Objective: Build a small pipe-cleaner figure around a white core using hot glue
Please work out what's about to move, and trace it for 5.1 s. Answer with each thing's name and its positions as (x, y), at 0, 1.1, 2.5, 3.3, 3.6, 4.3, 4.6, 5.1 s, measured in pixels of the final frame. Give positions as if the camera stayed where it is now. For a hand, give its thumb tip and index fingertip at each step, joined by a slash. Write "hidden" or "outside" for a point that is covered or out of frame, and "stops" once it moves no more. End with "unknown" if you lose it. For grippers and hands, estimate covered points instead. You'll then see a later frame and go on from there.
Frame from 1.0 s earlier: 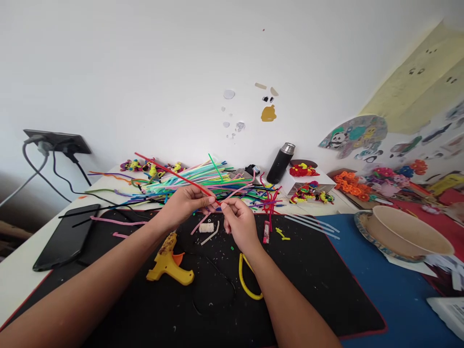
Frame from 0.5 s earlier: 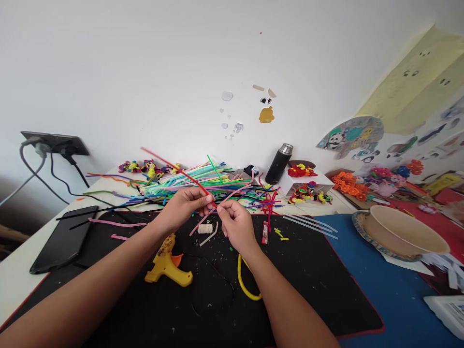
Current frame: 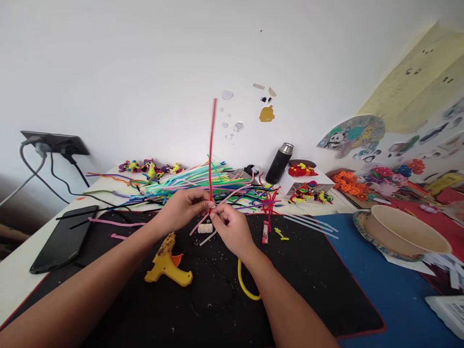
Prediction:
red pipe cleaner: (211, 157) (195, 161) (185, 175) (180, 184) (180, 185) (171, 172) (163, 189) (171, 172)
left hand: (215, 203)/(209, 211) (217, 206)/(211, 213) (217, 201)/(211, 206) (217, 201)/(214, 202) (217, 202)/(214, 205) (217, 200)/(214, 206) (220, 204)/(216, 205) (219, 207)/(210, 211)
right hand: (212, 214)/(213, 219) (213, 214)/(214, 220) (216, 210)/(217, 215) (221, 203)/(222, 207) (220, 205)/(221, 210) (218, 206)/(218, 209) (221, 203)/(222, 208) (214, 210)/(215, 215)

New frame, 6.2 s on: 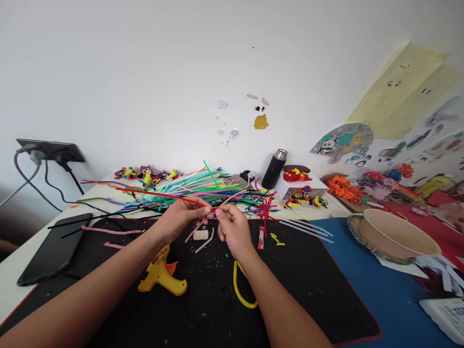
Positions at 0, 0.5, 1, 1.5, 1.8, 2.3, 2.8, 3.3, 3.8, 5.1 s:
red pipe cleaner: (167, 195) (188, 167) (168, 196) (165, 200) (177, 175) (177, 192) (185, 196) (188, 177) (170, 198) (185, 183)
right hand: (217, 208)/(219, 214) (206, 219)/(209, 224) (217, 209)/(217, 213) (217, 210)/(220, 215) (209, 218)/(212, 224) (215, 211)/(215, 217) (215, 210)/(216, 217) (204, 220)/(207, 226) (214, 210)/(215, 216) (208, 217)/(212, 223)

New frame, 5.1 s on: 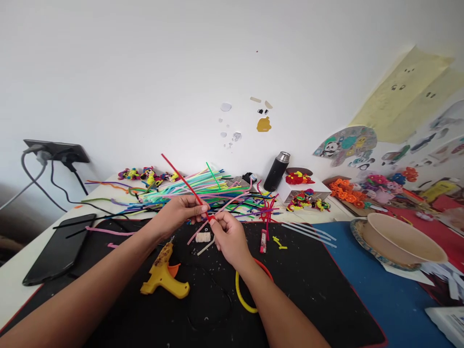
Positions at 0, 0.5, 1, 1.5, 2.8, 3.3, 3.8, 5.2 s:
red pipe cleaner: (188, 186) (171, 207) (184, 194) (197, 185) (183, 199) (187, 186) (185, 184) (188, 190)
left hand: (214, 209)/(208, 213) (218, 218)/(214, 215) (218, 211)/(213, 220) (217, 212)/(207, 219) (219, 214)/(214, 216) (217, 217)/(210, 219) (214, 209)/(207, 214) (213, 208)/(209, 213)
right hand: (211, 219)/(214, 226) (222, 210)/(222, 215) (219, 212)/(222, 220) (209, 221)/(213, 226) (219, 213)/(221, 219) (211, 220)/(214, 227) (215, 214)/(215, 219) (214, 214)/(217, 221)

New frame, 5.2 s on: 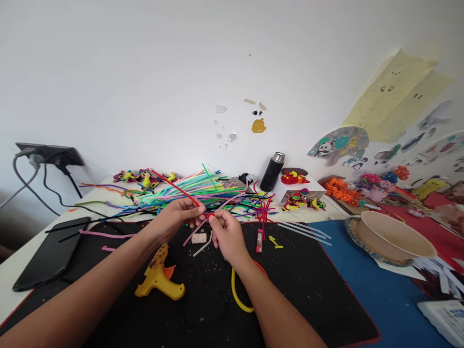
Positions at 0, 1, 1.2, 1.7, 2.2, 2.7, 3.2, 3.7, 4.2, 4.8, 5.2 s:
red pipe cleaner: (183, 191) (180, 191) (183, 189) (182, 188) (178, 195) (176, 199) (178, 196) (184, 190) (170, 201) (193, 197) (187, 191)
right hand: (209, 215)/(212, 222) (208, 217)/(211, 225) (202, 224)/(205, 231) (205, 218)/(208, 226) (212, 213)/(213, 221) (214, 212)/(214, 220) (211, 213)/(212, 222) (205, 219)/(208, 226) (214, 212)/(214, 219) (202, 224)/(205, 232) (203, 220)/(206, 227)

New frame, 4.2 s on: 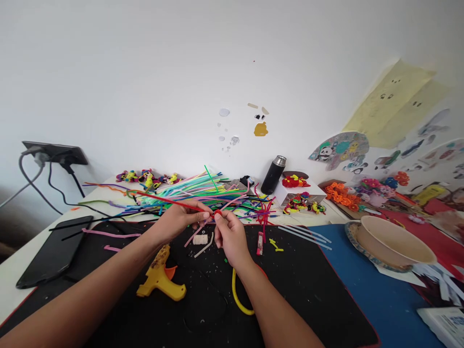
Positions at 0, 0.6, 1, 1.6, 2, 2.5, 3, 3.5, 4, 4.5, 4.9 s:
red pipe cleaner: (174, 202) (196, 199) (190, 192) (177, 212) (156, 251) (177, 260) (196, 263) (191, 279) (209, 255) stops
left hand: (214, 216)/(211, 217) (209, 218)/(206, 221) (211, 212)/(206, 216) (201, 204)/(202, 202) (202, 226)/(203, 229) (204, 225)/(202, 226) (211, 216)/(207, 220) (197, 231)/(200, 235) (208, 217)/(204, 219) (212, 214)/(206, 216) (215, 212)/(210, 215)
right hand: (216, 213)/(216, 221) (204, 225)/(207, 233) (206, 221)/(208, 228) (211, 218)/(213, 226) (199, 232)/(202, 239) (200, 229)/(201, 234) (207, 221)/(209, 230) (197, 232)/(199, 239) (204, 224)/(206, 232) (208, 221)/(209, 230) (211, 218)/(212, 227)

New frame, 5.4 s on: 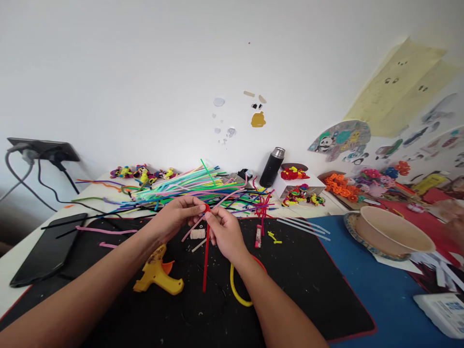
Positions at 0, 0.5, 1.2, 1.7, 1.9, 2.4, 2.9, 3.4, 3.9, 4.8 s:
red pipe cleaner: (207, 247) (208, 253) (206, 263) (207, 252) (206, 240) (200, 238) (196, 237) (187, 237) (208, 243) (200, 248)
left hand: (208, 208)/(203, 210) (204, 215)/(200, 218) (192, 226)/(193, 230) (201, 215)/(199, 218) (200, 206)/(195, 209) (208, 205)/(204, 208) (210, 206)/(204, 209) (202, 197)/(199, 203) (207, 204)/(203, 208) (215, 223)/(211, 216)
right hand: (205, 211)/(207, 222) (202, 214)/(205, 226) (193, 227)/(193, 234) (200, 219)/(199, 228) (202, 218)/(200, 226) (201, 218)/(201, 228) (200, 218)/(202, 228) (198, 217)/(199, 228) (208, 208)/(207, 220) (210, 208)/(211, 218)

